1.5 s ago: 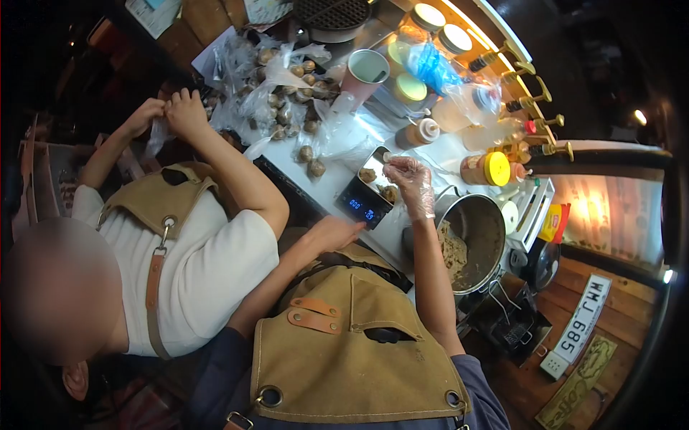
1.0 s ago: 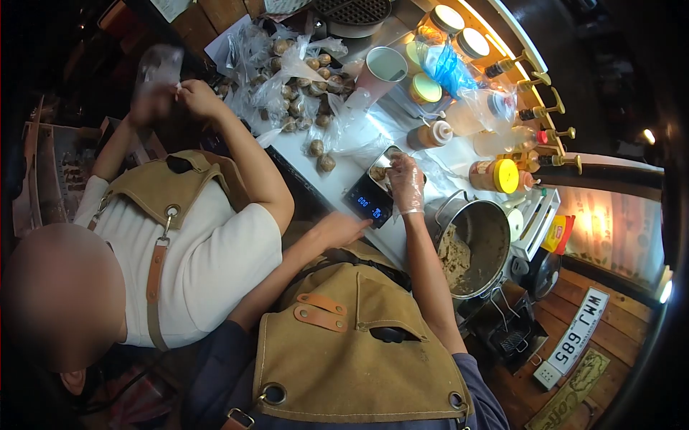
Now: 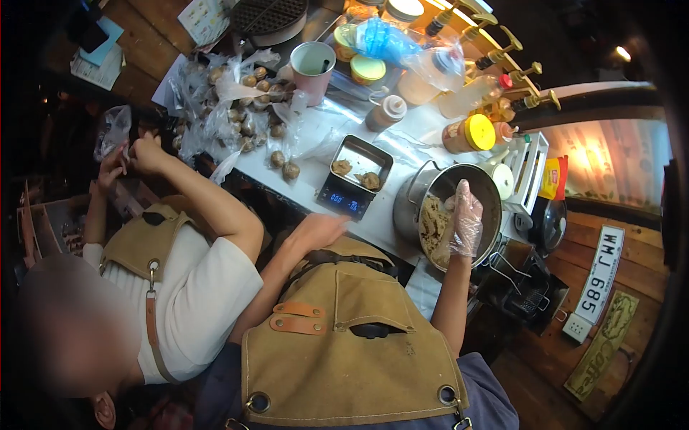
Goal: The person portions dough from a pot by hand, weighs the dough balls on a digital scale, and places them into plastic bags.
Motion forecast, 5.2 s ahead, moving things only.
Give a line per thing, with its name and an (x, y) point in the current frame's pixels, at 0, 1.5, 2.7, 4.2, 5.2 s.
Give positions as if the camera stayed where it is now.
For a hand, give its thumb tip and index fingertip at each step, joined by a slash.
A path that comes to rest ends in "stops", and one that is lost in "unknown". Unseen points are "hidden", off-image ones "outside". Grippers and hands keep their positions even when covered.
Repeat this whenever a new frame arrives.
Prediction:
brown dough ball: hidden (433, 201) (456, 205) (442, 203) (467, 201)
left hand: (345, 230)/(348, 219) (356, 233)/(363, 216) stops
right hand: (465, 183)/(455, 204) (426, 197)/(431, 196) (472, 192)/(461, 193) (437, 208)/(433, 196) (483, 200)/(472, 186)

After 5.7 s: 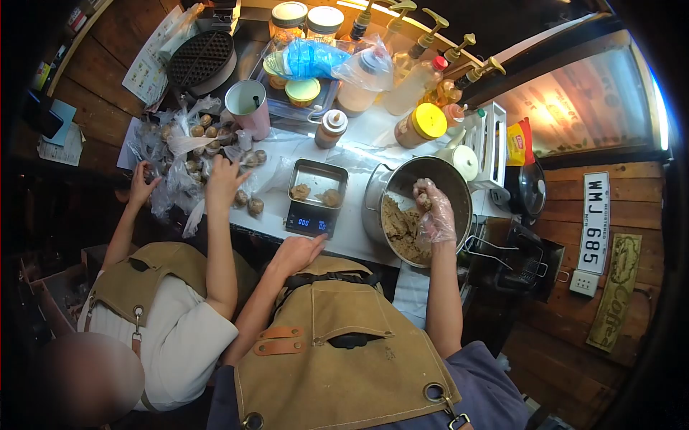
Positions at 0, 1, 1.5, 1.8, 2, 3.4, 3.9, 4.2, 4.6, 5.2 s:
brown dough ball: (424, 201) (393, 207) (407, 202) (419, 202) (416, 200) (400, 180) (309, 174) (302, 173) stops
right hand: (430, 181)/(423, 179) (384, 214)/(384, 200) (406, 191)/(404, 190) (440, 181)/(427, 186) (431, 183)/(417, 184) (401, 185)/(400, 161) (317, 161)/(312, 166) (336, 165)/(325, 166) (378, 176)/(375, 166) (312, 185)/(307, 176)

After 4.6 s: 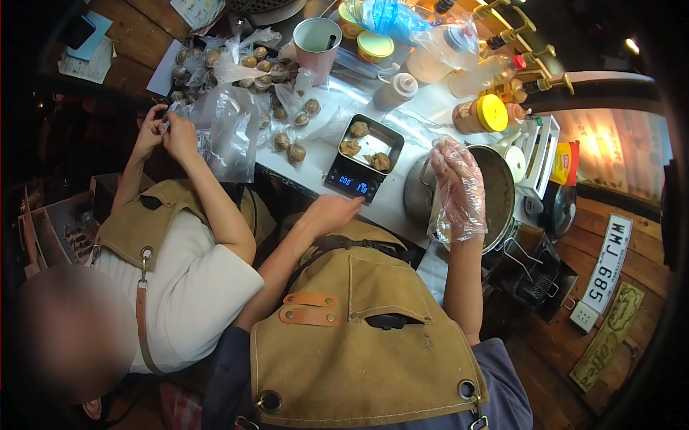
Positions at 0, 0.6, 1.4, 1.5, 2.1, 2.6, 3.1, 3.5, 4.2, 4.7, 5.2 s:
right hand: (451, 153)/(447, 141) (373, 143)/(371, 132) (360, 131)/(360, 126) (360, 128)/(362, 125) (384, 129)/(381, 122) (461, 181)/(461, 174) (444, 204)/(440, 180) (455, 197)/(461, 184) (441, 212)/(446, 188) (451, 212)/(452, 195) (450, 213)/(449, 201)

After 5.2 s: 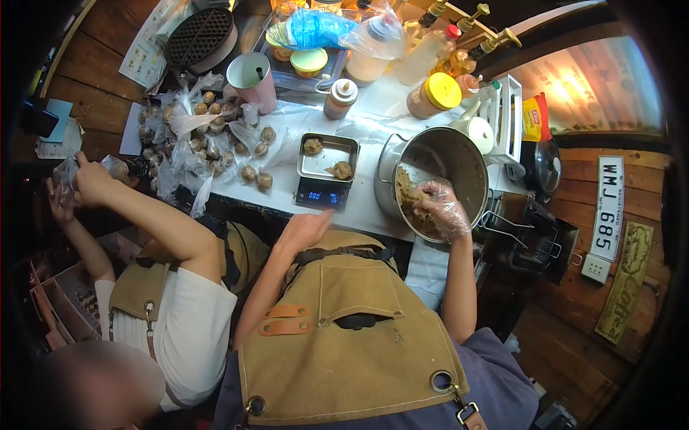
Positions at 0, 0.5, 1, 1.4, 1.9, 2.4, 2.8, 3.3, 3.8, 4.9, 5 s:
brown dough ball: (420, 195) (427, 166) (419, 186) (409, 189) (441, 182) (442, 167) (457, 174) (444, 176) (448, 178) (442, 178) (439, 176)
right hand: (420, 203)/(416, 191) (450, 189)/(435, 159) (421, 195)/(421, 175) (402, 194)/(402, 174) (470, 162)/(446, 169) (459, 164)/(449, 154) (472, 163)/(445, 149) (454, 160)/(439, 159) (454, 165)/(444, 156) (458, 164)/(444, 150) (451, 167)/(446, 147)

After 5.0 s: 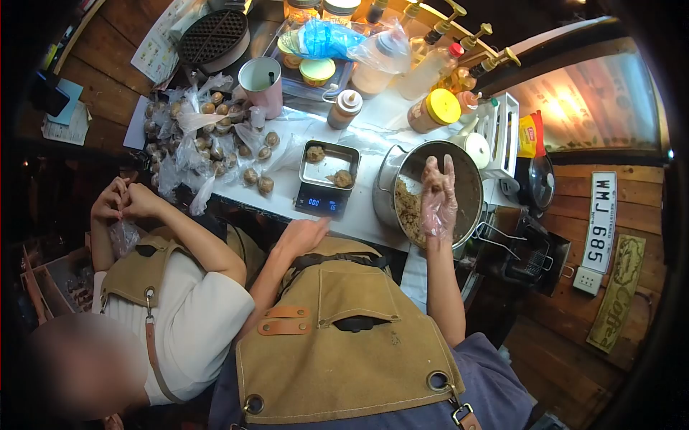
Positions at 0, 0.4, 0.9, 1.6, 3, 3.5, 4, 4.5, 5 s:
brown dough ball: (436, 186) (383, 163) (311, 172) stops
right hand: (448, 178)/(443, 159) (376, 166)/(370, 150) (319, 157)/(318, 155) (392, 151)/(392, 141) (316, 171)/(316, 168) (318, 165)/(316, 162) (332, 154)/(331, 152) (324, 157)/(322, 155) (338, 162)/(338, 150)

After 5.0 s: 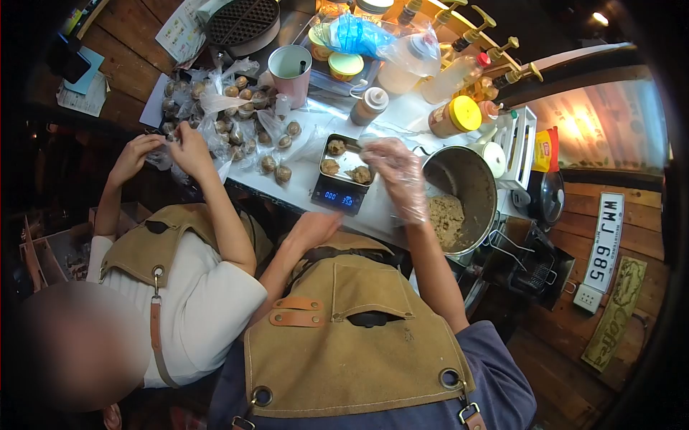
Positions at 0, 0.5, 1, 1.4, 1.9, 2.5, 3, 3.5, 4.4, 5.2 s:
brown dough ball: hidden hidden hidden hidden hidden (444, 206) (436, 203) (438, 205) (456, 192) (461, 186)
left hand: (340, 225)/(342, 214) (341, 224)/(341, 215) (340, 224)/(342, 215) (339, 224)/(340, 215) (340, 224)/(341, 215) (358, 151)/(354, 145) (370, 158)/(366, 152) (343, 219)/(344, 209) (340, 224)/(341, 214) (339, 224)/(340, 215)
right hand: (365, 157)/(366, 145) (435, 195)/(435, 189) (452, 191)/(449, 178) (424, 208)/(425, 198) (426, 212)/(425, 197) (444, 208)/(443, 198) (432, 203)/(432, 197) (437, 202)/(439, 196) (467, 182)/(467, 171) (485, 183)/(473, 174)

